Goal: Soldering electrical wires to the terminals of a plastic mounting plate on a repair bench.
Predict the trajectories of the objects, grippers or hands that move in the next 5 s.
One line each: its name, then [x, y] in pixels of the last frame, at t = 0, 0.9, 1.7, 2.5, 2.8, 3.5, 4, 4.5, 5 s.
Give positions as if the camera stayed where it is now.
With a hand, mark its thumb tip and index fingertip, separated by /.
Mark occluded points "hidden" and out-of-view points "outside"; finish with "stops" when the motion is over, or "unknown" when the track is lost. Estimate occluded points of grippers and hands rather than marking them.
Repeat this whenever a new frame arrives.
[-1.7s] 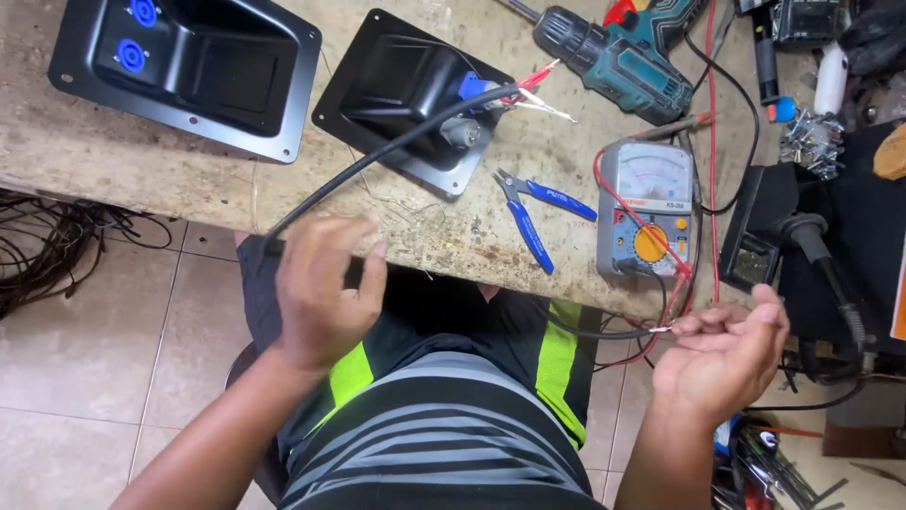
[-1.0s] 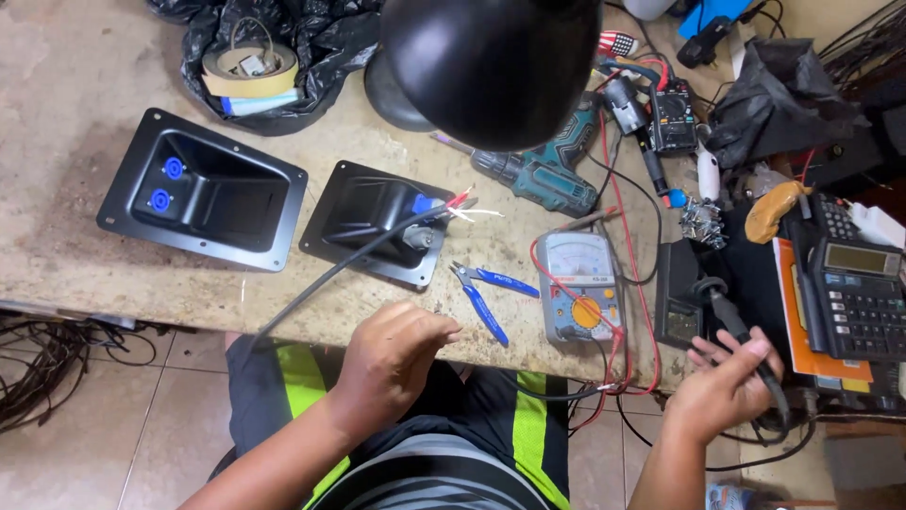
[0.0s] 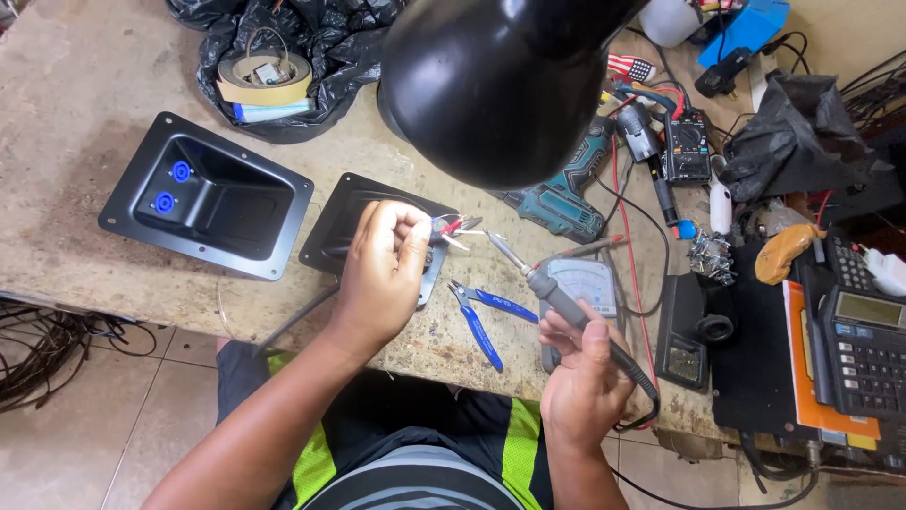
soldering iron: [566, 306] [549, 284] [531, 240] [549, 240] [519, 250] [527, 254] [527, 254] [535, 253] [538, 255]
black cable with red and white wires: [309, 307] [454, 217] [465, 242] [476, 235] [473, 233] [471, 238] [466, 252] [478, 263] [468, 261]
left hand: [418, 228]/[422, 234] [436, 210]/[434, 219] [454, 217]/[452, 226] [467, 233]/[477, 221] [465, 224]/[479, 215] [466, 230]/[483, 215] [475, 253]/[483, 230] [484, 270]/[482, 253] [479, 257]/[487, 250]
right hand: [597, 329]/[580, 303] [571, 309]/[574, 286] [483, 234]/[513, 222] [513, 224]/[540, 224] [469, 242]/[513, 235] [480, 232]/[523, 244] [491, 246]/[519, 264] [496, 251]/[523, 262] [499, 249]/[531, 263]

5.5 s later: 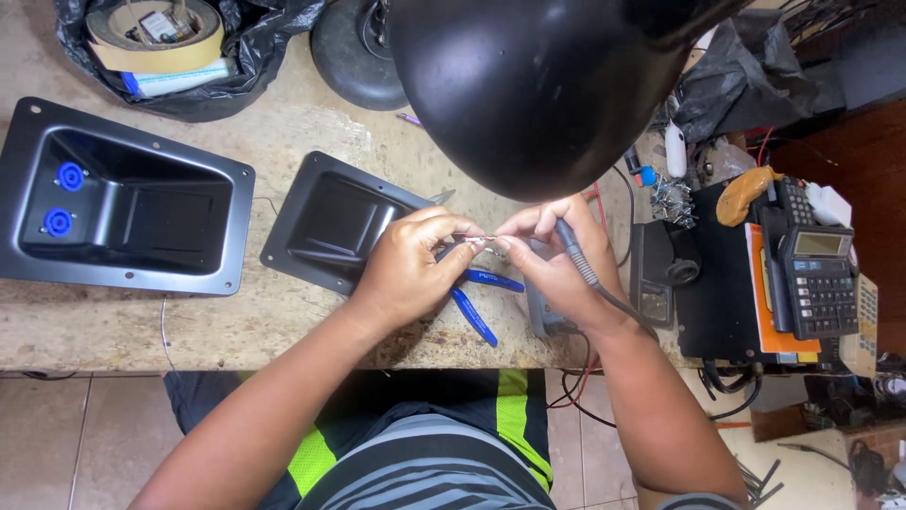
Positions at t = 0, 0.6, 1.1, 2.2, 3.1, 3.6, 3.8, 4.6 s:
soldering iron: [565, 234] [696, 291] [719, 316] [701, 300] stops
black cable with red and white wires: [460, 246] [469, 257] [427, 296] [377, 339] [472, 262] [380, 332] stops
left hand: [471, 245]/[483, 235] [477, 265]/[489, 246] [445, 243]/[440, 243] [483, 262]/[486, 253] [475, 260]/[482, 256] [477, 259]/[485, 259] [478, 254]/[486, 253] [477, 262]/[482, 272]
right hand: [497, 239]/[534, 233] [666, 309]/[672, 287] [738, 331]/[724, 327] [510, 252]/[501, 251] [505, 249]/[497, 265] [494, 260]/[492, 259] [494, 266]/[479, 254] [497, 268]/[491, 266]

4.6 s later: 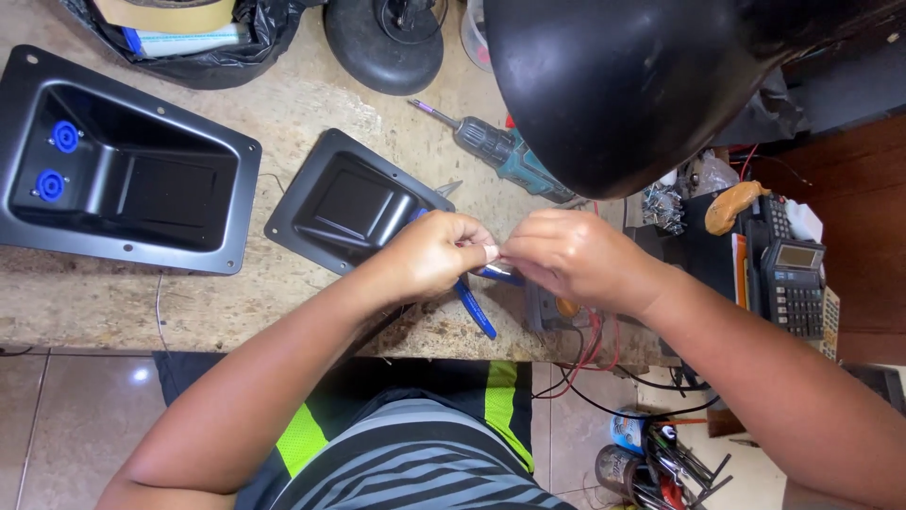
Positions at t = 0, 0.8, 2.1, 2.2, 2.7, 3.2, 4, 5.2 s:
black cable with red and white wires: [389, 320] [397, 318] [403, 315] [400, 318] [487, 253] [392, 326] [387, 331] [448, 276]
left hand: [488, 252]/[491, 263] [486, 245]/[492, 258] [482, 242]/[491, 258] [483, 246]/[491, 257] [485, 250]/[497, 248] [485, 245]/[494, 236] [474, 245]/[476, 207] [462, 227]/[467, 232]
right hand: [510, 259]/[503, 257] [506, 261]/[507, 243] [502, 246]/[497, 239] [500, 248]/[497, 243] [509, 242]/[503, 244] [511, 244]/[500, 242] [470, 277]/[473, 267] [502, 239]/[494, 240]

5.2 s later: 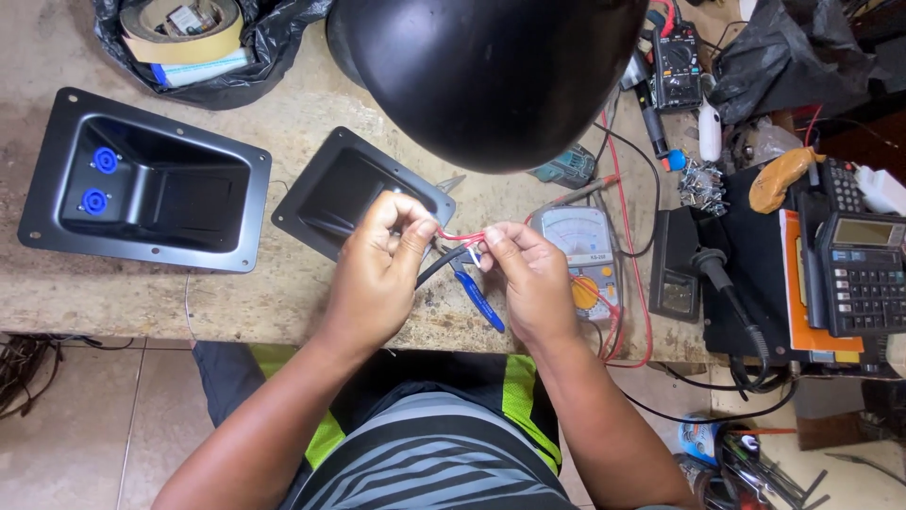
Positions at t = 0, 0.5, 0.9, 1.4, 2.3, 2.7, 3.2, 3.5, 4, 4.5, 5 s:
black cable with red and white wires: [429, 271] [460, 254] [461, 247] [347, 355] [333, 368] [346, 343] [365, 314] [368, 313] [351, 332] [382, 300] [376, 314]
teal-handled pliers: hidden hidden hidden hidden [445, 183] [441, 176] [475, 182] stops
left hand: [427, 220]/[435, 225] [456, 232]/[447, 243] [451, 242]/[448, 255] [456, 292]/[446, 301] [436, 311]/[431, 307] [451, 303]/[442, 301] [462, 277]/[450, 282] [457, 273]/[448, 281] [440, 257]/[437, 270] [265, 342]/[288, 371] [308, 388]/[316, 338]
right hand: [491, 231]/[485, 233] [486, 229]/[479, 232] [485, 226]/[475, 229] [472, 260]/[466, 256] [467, 203]/[438, 189] [457, 189]/[473, 206] [512, 221]/[514, 204] [473, 243]/[468, 227] [465, 238]/[460, 230] [461, 238]/[461, 232] [457, 234]/[455, 228]

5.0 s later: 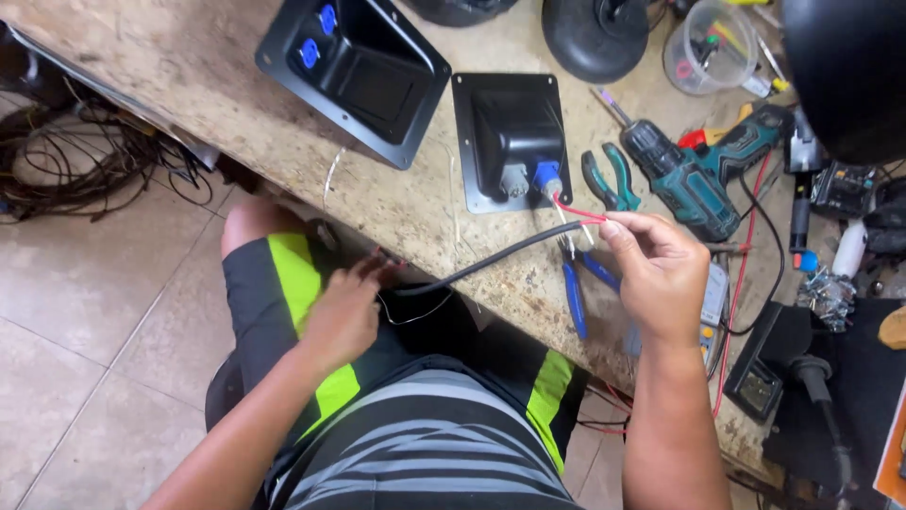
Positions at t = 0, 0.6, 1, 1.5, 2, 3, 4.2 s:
black cable with red and white wires: [474, 266] [379, 281] [370, 138] [397, 150] [446, 100] [452, 89] [410, 143]
left hand: [369, 306]/[395, 266] [75, 226]/[102, 245] outside outside/[507, 2] [602, 229]/[611, 217] [607, 218]/[617, 217] [371, 137]/[375, 124]
right hand: [605, 223]/[605, 216] [625, 219]/[616, 211] [619, 239]/[609, 228] [624, 241]/[617, 231] [618, 237]/[621, 217] [638, 230]/[632, 224] [618, 239]/[627, 235]

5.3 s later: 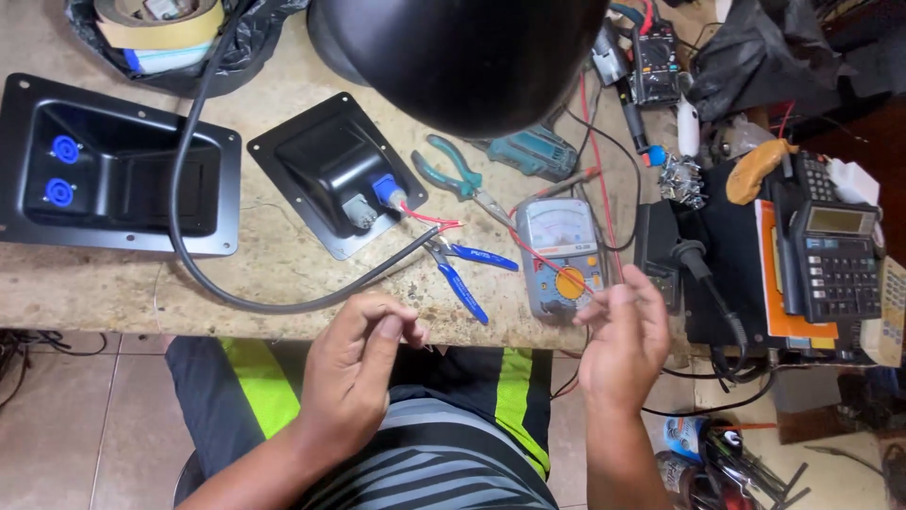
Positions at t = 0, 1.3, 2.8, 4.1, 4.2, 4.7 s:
soldering iron: [706, 283] [732, 299] [495, 209] [575, 232] [542, 223] [479, 198]
black cable with red and white wires: [174, 213] [172, 222] [168, 216] [163, 203] [165, 204] [166, 189]
left hand: [393, 321]/[413, 321] [445, 250]/[431, 264] [444, 250]/[438, 250] [431, 231]/[425, 233] [434, 228]/[429, 229] [429, 216]/[429, 219]
right hand: [620, 291]/[626, 269] [750, 333]/[764, 339] [448, 219]/[463, 210] [574, 272]/[577, 236] [522, 256]/[523, 246] [448, 212]/[452, 217]

